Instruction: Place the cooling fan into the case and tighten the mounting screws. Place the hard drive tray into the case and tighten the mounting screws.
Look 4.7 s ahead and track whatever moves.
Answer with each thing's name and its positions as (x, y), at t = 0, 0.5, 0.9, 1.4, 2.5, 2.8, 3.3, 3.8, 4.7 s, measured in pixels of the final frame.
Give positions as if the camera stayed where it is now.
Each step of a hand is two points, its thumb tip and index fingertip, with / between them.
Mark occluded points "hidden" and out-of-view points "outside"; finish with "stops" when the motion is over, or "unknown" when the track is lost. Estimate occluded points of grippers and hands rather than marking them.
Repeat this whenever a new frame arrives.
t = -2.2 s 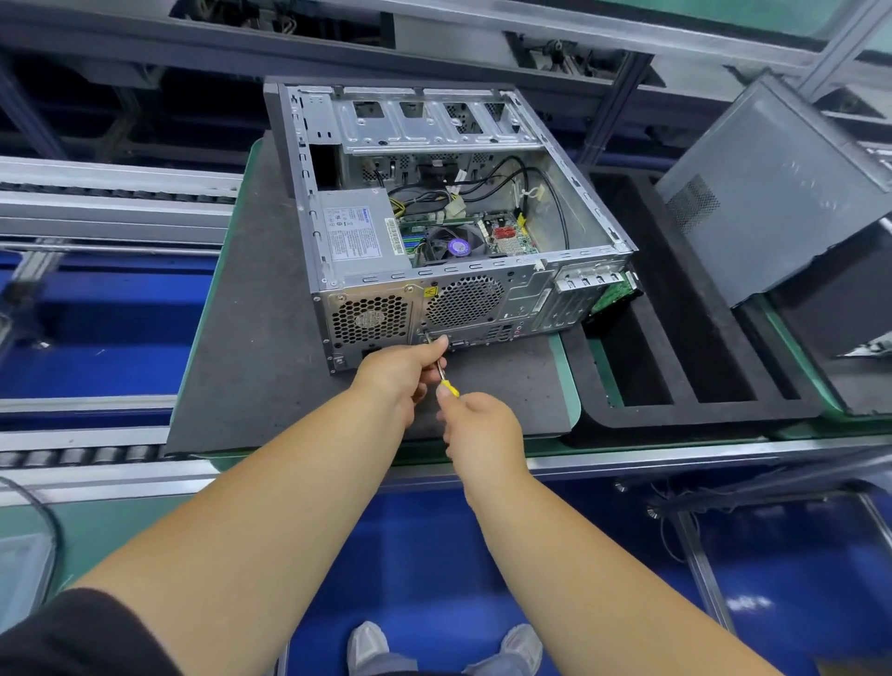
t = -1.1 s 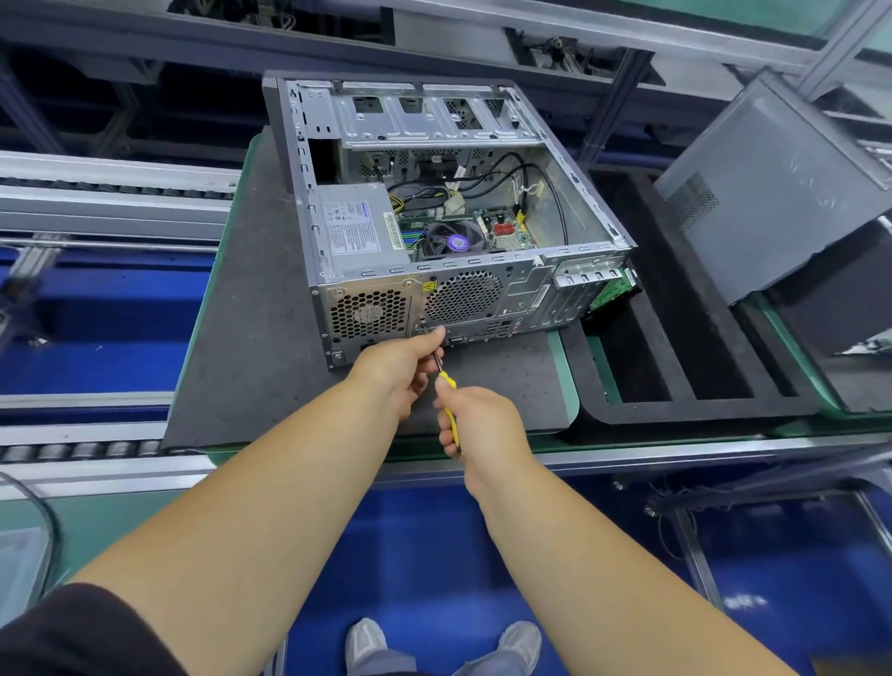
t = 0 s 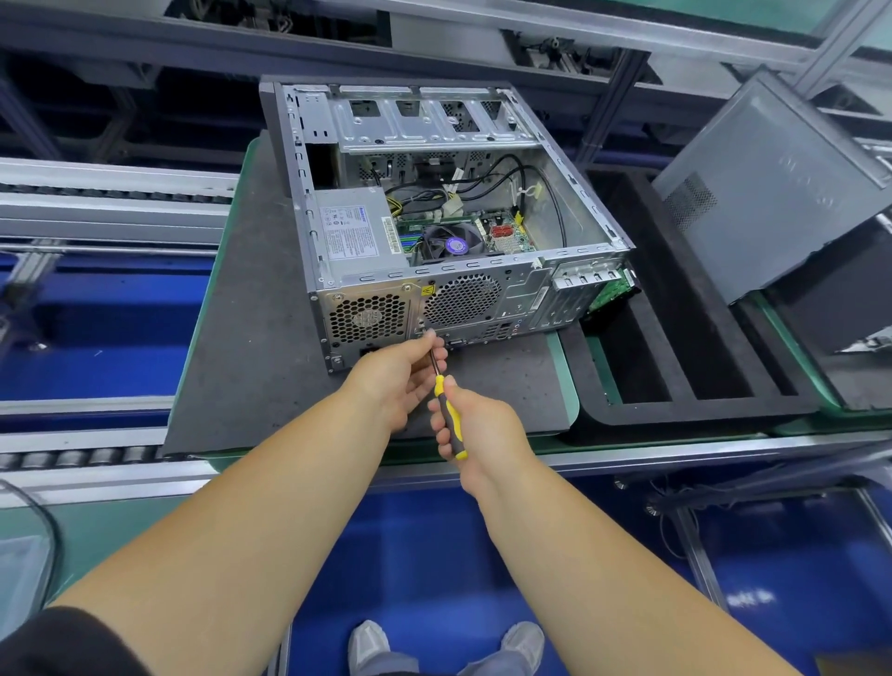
yellow and black screwdriver: (440, 387) (441, 387) (447, 388) (511, 365) (776, 305) (750, 324) (744, 326) hidden hidden
hard drive with green circuit board: (610, 295) (610, 295) (610, 295) (610, 295) (610, 295) (610, 295) (610, 295) (610, 295) (604, 273)
left hand: (435, 336)/(442, 345) (435, 336)/(436, 345) (436, 333)/(438, 343) (494, 316)/(505, 328) (697, 280)/(708, 277) (695, 281)/(707, 279) (704, 274)/(720, 274) (699, 168)/(726, 159) (549, 145)/(567, 142)
right hand: (441, 377)/(425, 409) (443, 375)/(422, 410) (449, 373)/(422, 406) (509, 369)/(486, 382) (764, 313)/(766, 318) (741, 333)/(746, 335) (736, 331)/(745, 328) (664, 256)/(663, 253) (610, 255)/(630, 257)

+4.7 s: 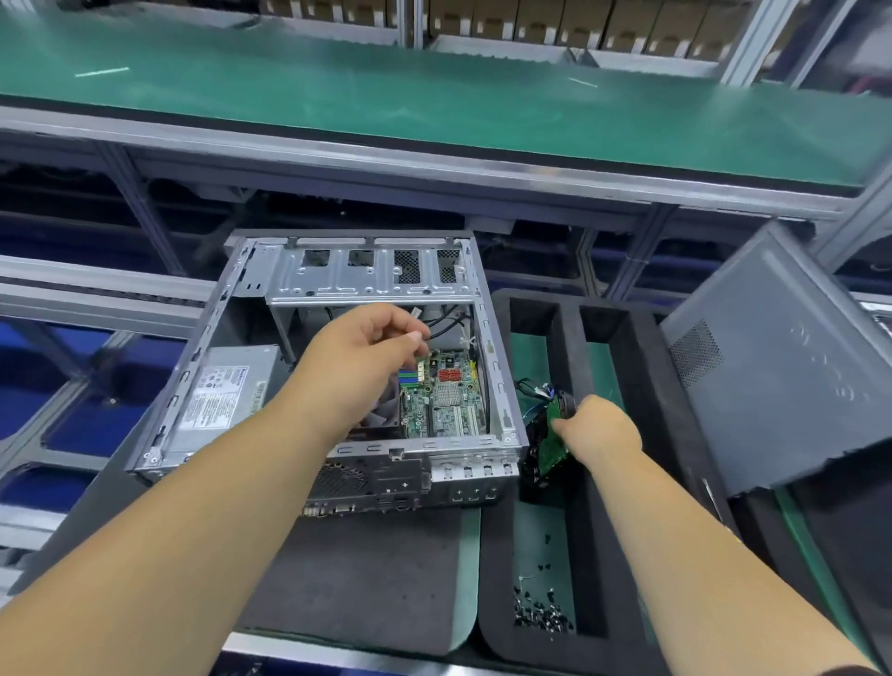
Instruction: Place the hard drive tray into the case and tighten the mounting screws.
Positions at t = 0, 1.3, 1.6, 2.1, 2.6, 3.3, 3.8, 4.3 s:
hard drive with green circuit board: (552, 440) (429, 355) (431, 365) (439, 359) (445, 345) (441, 325) (429, 316) (422, 308)
left hand: (411, 334)/(427, 334) (392, 343)/(397, 343) (397, 353)/(403, 349) (406, 344)/(407, 338) (413, 327)/(415, 325) (415, 326)/(418, 324) (415, 326)/(414, 326) (416, 334)/(420, 339)
right hand: (560, 420)/(580, 428) (421, 370)/(425, 368) (427, 385)/(425, 374) (446, 391)/(436, 381) (443, 366)/(439, 355) (424, 332)/(420, 325) (433, 317)/(430, 317) (429, 310)/(421, 311)

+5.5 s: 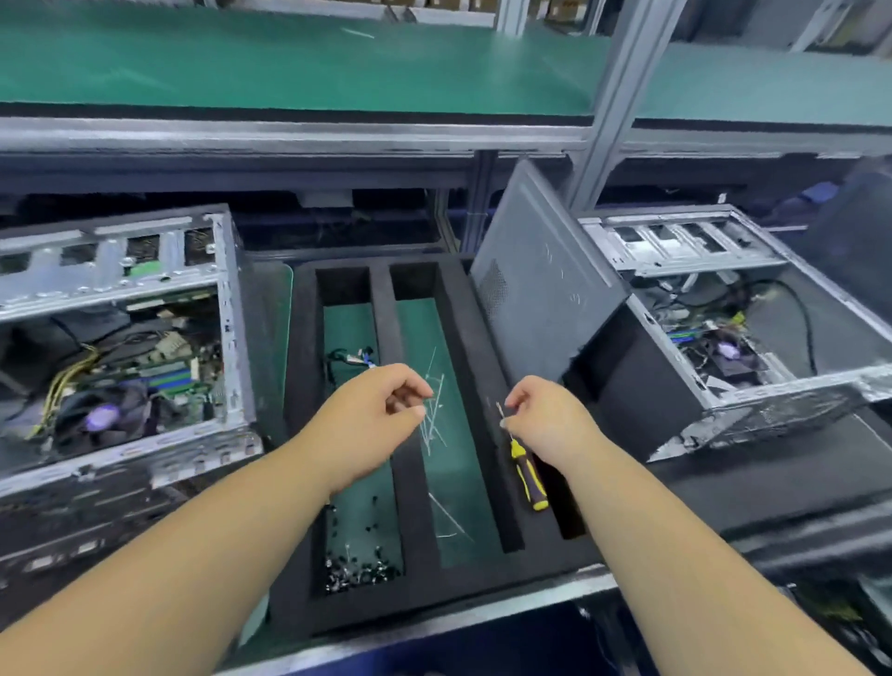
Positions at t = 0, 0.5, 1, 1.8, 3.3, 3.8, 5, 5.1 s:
yellow and black screwdriver: (519, 452) (509, 447) (462, 426) (450, 401) (430, 303) (274, 257) outside (14, 252)
small metal screw: hidden hidden hidden hidden (362, 335) (204, 302) outside outside
left hand: (419, 406)/(435, 400) (370, 442)/(384, 429) (353, 470)/(365, 455) (365, 444)/(375, 432) (352, 341)/(359, 338) (210, 317)/(223, 311) outside outside
right hand: (512, 422)/(509, 411) (510, 453)/(517, 435) (473, 424)/(473, 420) (454, 398)/(454, 395) (448, 288)/(439, 285) (304, 237)/(308, 242) (24, 228)/(44, 254) (77, 224)/(61, 251)

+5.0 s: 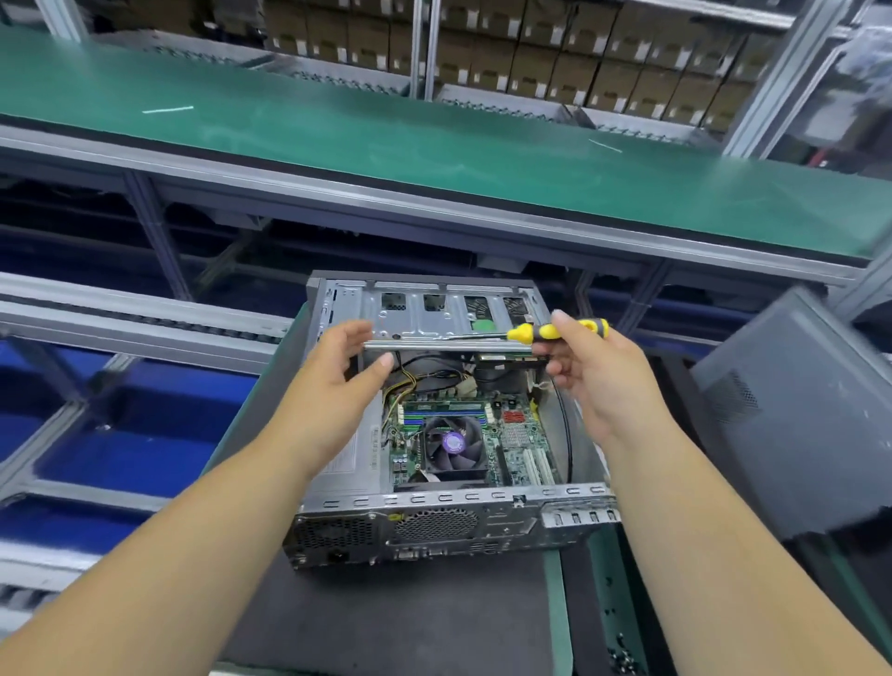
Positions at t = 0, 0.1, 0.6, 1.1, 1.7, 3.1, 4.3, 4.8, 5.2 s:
yellow and black screwdriver: (528, 333) (549, 332) (568, 354) (556, 372) (558, 357) (501, 272) (487, 272) stops
hard drive with green circuit board: (507, 357) (507, 357) (507, 357) (507, 357) (507, 357) (502, 373) stops
open computer case: (446, 418) (446, 418) (449, 416) (435, 420) (417, 421) stops
small metal screw: (449, 337) (469, 335) (500, 340) (482, 353) (488, 333) (469, 312) stops
left hand: (387, 357)/(378, 325) (380, 370)/(357, 336) (399, 408)/(336, 361) (381, 414)/(326, 361) (417, 385)/(397, 344) (494, 375)/(493, 378) stops
right hand: (552, 315)/(540, 331) (572, 315)/(559, 333) (587, 343)/(584, 359) (575, 362)/(566, 384) (578, 354)/(570, 364) (500, 250)/(510, 260) (483, 242)/(490, 245) (479, 232)/(477, 220) (479, 237)/(471, 226)

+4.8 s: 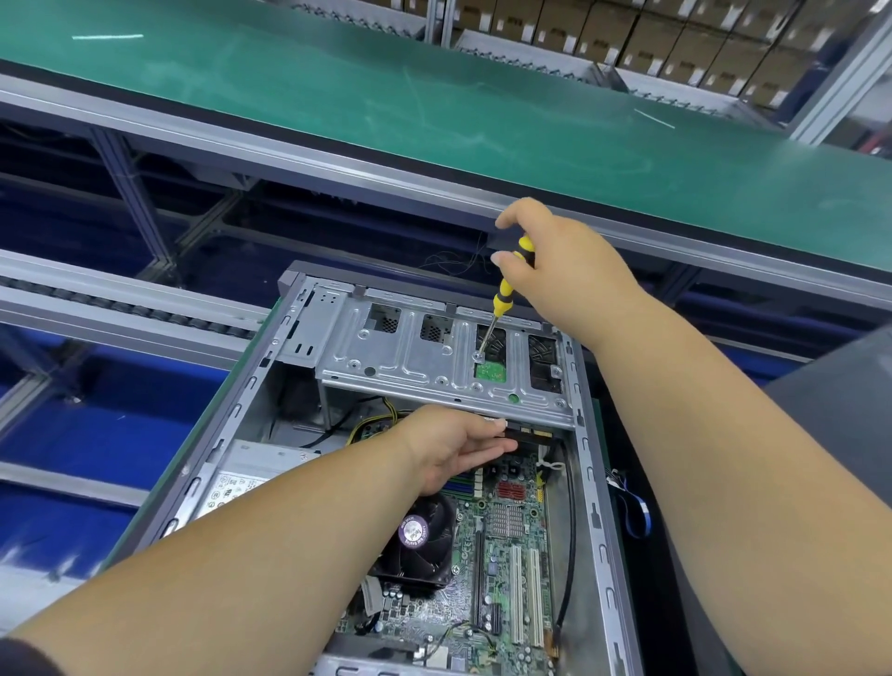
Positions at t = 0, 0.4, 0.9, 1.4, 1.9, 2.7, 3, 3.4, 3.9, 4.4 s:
right hand: (503, 246)/(501, 226) (502, 252)/(492, 233) (492, 246)/(506, 265) (512, 249)/(498, 231) (493, 246)/(490, 230) (487, 246)/(497, 259) (489, 258)/(487, 247) (488, 252)/(496, 238) (498, 250)/(492, 254) (504, 267)/(492, 236)

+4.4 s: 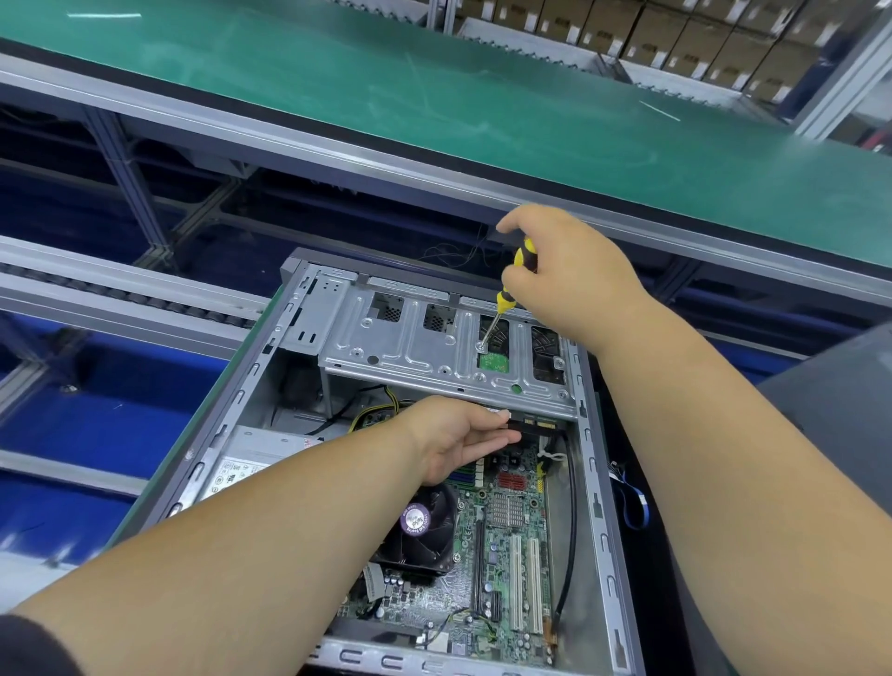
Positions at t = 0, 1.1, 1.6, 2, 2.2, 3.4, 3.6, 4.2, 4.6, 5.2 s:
yellow and black screwdriver: (506, 295) (506, 294) (507, 292) (556, 291) (641, 327) (743, 659) outside outside outside (891, 659)
small metal screw: hidden hidden hidden hidden hidden hidden hidden hidden outside (765, 665)
left hand: (509, 423)/(510, 423) (509, 424)/(508, 423) (512, 421)/(508, 422) (477, 437)/(468, 452) (489, 419)/(484, 438) outside (723, 658)/(774, 668) (619, 632)/(656, 623) (629, 649)/(654, 638) (684, 622)/(700, 613)
right hand: (510, 257)/(499, 225) (515, 257)/(493, 230) (505, 262)/(500, 240) (581, 256)/(579, 258) (706, 294)/(691, 299) (747, 633)/(754, 629) (712, 666)/(710, 641) outside/(663, 668) (696, 673)/(689, 653) outside

